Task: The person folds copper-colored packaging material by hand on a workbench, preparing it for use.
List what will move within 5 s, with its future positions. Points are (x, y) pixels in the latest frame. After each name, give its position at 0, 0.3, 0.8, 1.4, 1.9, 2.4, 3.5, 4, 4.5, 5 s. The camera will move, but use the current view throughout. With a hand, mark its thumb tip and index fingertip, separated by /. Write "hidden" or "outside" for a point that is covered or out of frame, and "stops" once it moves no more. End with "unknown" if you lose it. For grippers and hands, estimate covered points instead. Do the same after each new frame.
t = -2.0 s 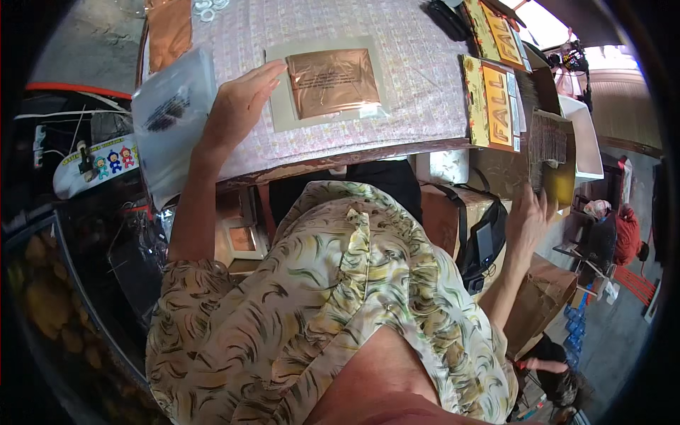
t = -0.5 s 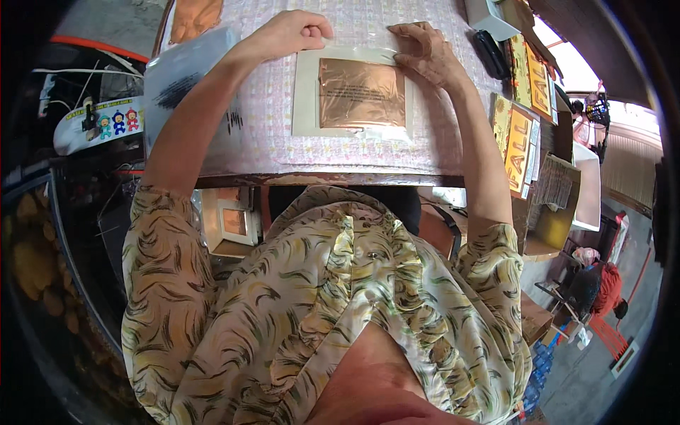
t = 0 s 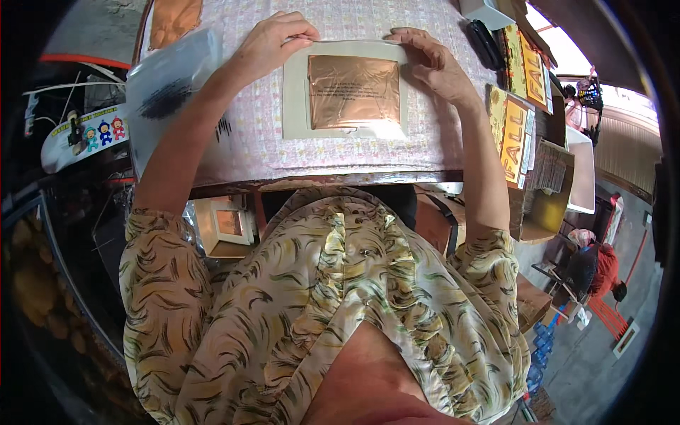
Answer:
clear packet with cream card and folded copper foil: (352, 92) (352, 92) (351, 93) (351, 94) (349, 93) (349, 91) (348, 86) (375, 100) (286, 189) (251, 249)
left hand: (308, 41)/(312, 36) (309, 41)/(314, 36) (307, 41)/(311, 37) (308, 43)/(313, 39) (287, 62)/(319, 42) (286, 65)/(315, 43) (376, 54)/(347, 32) (290, 55)/(274, 64) (187, 180)/(212, 127) (198, 268)/(204, 257)
right hand: (413, 72)/(389, 46) (408, 65)/(391, 39) (445, 71)/(427, 68) (403, 60)/(398, 49) (401, 64)/(389, 45) (403, 74)/(381, 43) (405, 63)/(405, 43) (476, 75)/(463, 79) (338, 125)/(352, 145) (222, 217)/(238, 222)

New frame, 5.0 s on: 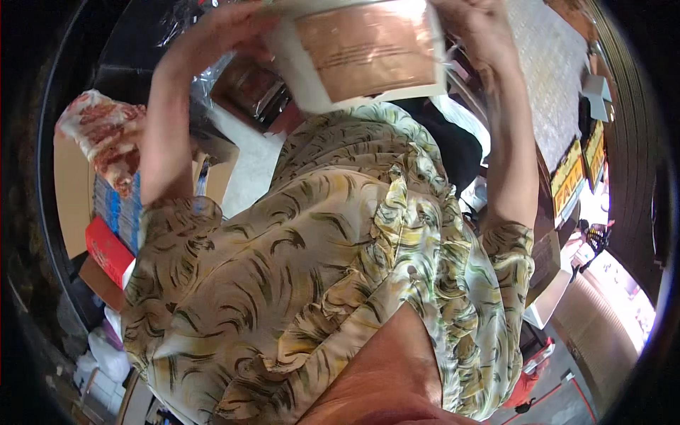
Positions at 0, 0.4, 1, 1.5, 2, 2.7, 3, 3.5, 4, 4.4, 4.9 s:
clear packet with cream card and folded copper foil: (363, 51) (252, 95) hidden hidden hidden (261, 89) (261, 89) (270, 87) (242, 40) (357, 7) (283, 65)
left hand: (272, 24)/(279, 29) (230, 108)/(236, 106) (317, 74)/(320, 73) (491, 200)/(484, 201) (478, 216)/(491, 218) (358, 99)/(364, 101) (274, 119)/(278, 120) (275, 98)/(278, 96) (249, 76)/(251, 73) (324, 50)/(331, 34) (292, 82)/(302, 82)
right hand: outside/(430, 4) (467, 71)/(457, 75) (523, 191)/(507, 197) (537, 217)/(525, 204) (557, 159)/(561, 156) (564, 140)/(568, 139) (558, 135)/(567, 130) (538, 134)/(540, 125) (412, 81)/(408, 67) (400, 23)/(393, 19) (422, 70)/(412, 64)

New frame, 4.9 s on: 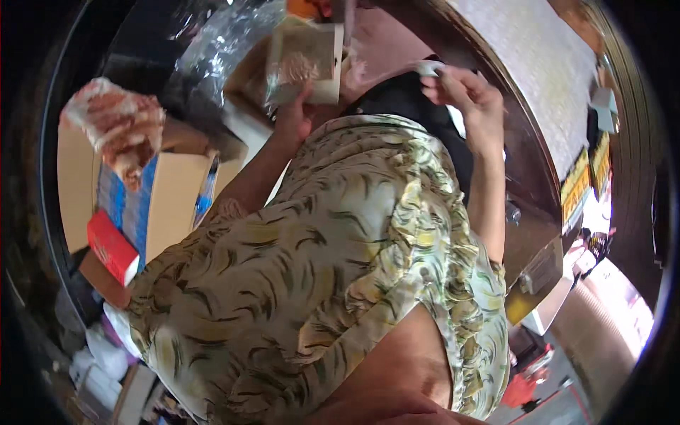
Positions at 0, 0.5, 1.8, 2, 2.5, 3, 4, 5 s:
clear packet with cream card and folded copper foil: (302, 66) (273, 88) (439, 12) hidden hidden hidden hidden hidden
copper foil letter A balloon: hidden hidden (576, 7) (576, 7) (556, 0) (567, 5) (572, 44) (539, 66)
left hand: (308, 84)/(316, 84) (276, 96)/(280, 101) (521, 23)/(519, 30) outside outside (569, 11)/(570, 11) (568, 9)/(558, 6) (533, 15)/(527, 12)
right hand: (445, 77)/(434, 71) (458, 122)/(448, 119) (569, 111)/(560, 101) (567, 40)/(567, 32) (549, 9)/(553, 7) (582, 17)/(577, 17) (622, 92)/(614, 84) unknown

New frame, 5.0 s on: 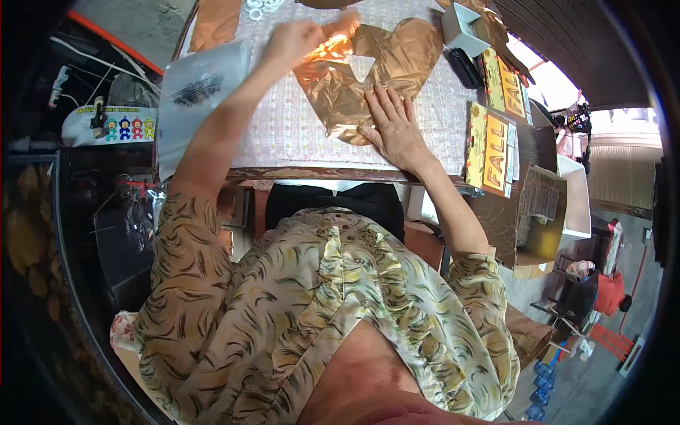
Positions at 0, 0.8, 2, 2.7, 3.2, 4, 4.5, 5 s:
copper foil letter A balloon: (367, 72) (352, 53) (340, 49) stops
long rounded copper foil balloon: (216, 21) (216, 21) (207, 27) (206, 34) (209, 35) (202, 28) outside (260, 13)
left hand: (320, 32)/(316, 32) outside (211, 47)/(208, 41) (206, 33)/(206, 37) (200, 53)/(200, 44) (193, 20)/(195, 26) outside outside

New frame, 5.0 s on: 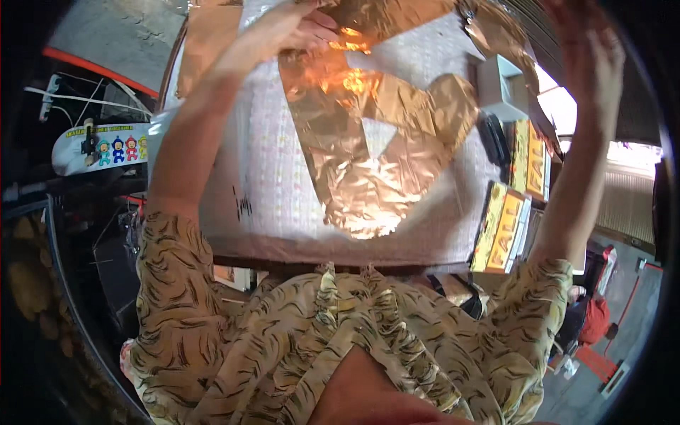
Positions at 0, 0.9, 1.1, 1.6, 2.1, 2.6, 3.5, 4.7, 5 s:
long rounded copper foil balloon: (276, 46) (381, 129) (376, 136) (376, 142) (380, 141) (387, 143) (377, 183) (379, 143) (381, 134)
left hand: outside/(319, 36) (337, 92)/(315, 58) (331, 93)/(309, 62) (368, 46)/(336, 35) (408, 34)/(409, 33) (349, 90)/(346, 82) (350, 150)/(344, 124) (349, 144)/(354, 118) (355, 151)/(358, 124)
right hand: (583, 20)/outside (389, 198)/(390, 186) (393, 206)/(395, 194) (394, 216)/(394, 201) (395, 221)/(393, 199) (400, 211)/(399, 194) (400, 203)/(400, 168) unknown

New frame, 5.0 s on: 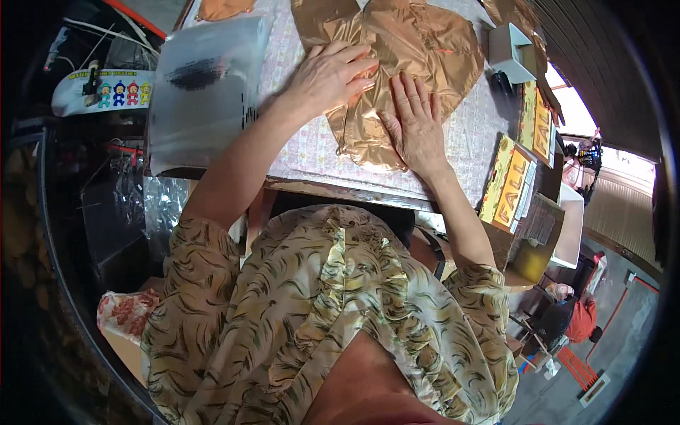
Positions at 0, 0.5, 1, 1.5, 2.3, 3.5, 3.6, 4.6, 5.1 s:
long rounded copper foil balloon: (393, 69) (396, 73) (393, 76) (393, 70) (388, 92) (396, 72) (397, 72) (389, 82) (401, 74)
left hand: (366, 83)/(371, 60) (403, 52)/(412, 27) unknown

